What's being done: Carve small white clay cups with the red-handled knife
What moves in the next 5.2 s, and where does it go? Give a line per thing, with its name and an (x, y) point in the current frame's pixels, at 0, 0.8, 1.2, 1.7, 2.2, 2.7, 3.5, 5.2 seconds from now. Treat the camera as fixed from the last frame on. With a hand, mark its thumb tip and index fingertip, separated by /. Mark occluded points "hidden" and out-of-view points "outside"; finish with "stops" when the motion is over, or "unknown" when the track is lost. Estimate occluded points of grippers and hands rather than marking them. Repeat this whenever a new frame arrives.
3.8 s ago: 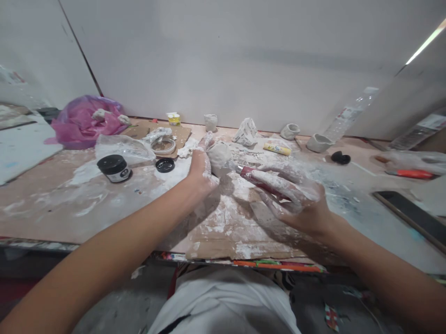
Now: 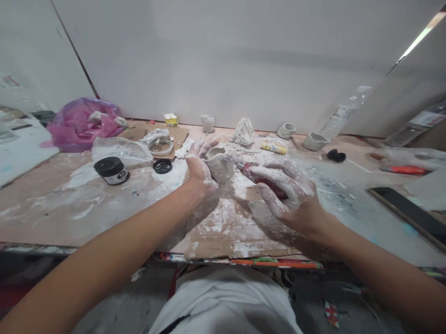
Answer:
small white clay cup: (220, 164) (221, 165) (217, 164) (217, 163) (218, 162) (241, 194) (248, 199) hidden
red-handled knife: (258, 175) (260, 174) (261, 179) (260, 179) (265, 174) (281, 148) (291, 143) (320, 227)
right hand: (259, 188)/(247, 172) (263, 185)/(251, 172) (262, 191)/(250, 175) (261, 191)/(249, 174) (269, 186)/(255, 173) (290, 144)/(285, 144) (304, 144)/(295, 140) (290, 228)/(301, 216)

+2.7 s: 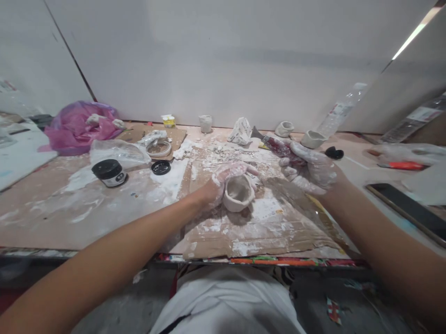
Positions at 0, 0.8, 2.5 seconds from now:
small white clay cup: (238, 193) (245, 198) hidden
red-handled knife: (277, 147) (287, 141) (316, 224)
left hand: (251, 170)/(261, 173) (266, 190)/(265, 196) unknown
right hand: (285, 143)/(281, 142) (300, 142)/(291, 139) (287, 226)/(298, 214)

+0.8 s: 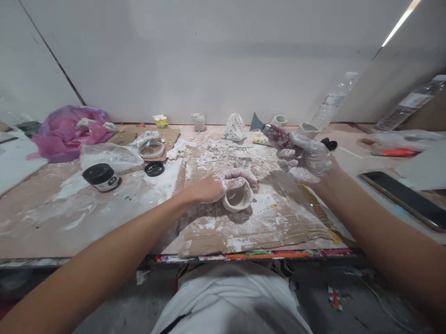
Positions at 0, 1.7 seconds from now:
red-handled knife: (277, 135) (307, 217)
right hand: (289, 135)/(281, 133) (279, 220)/(290, 208)

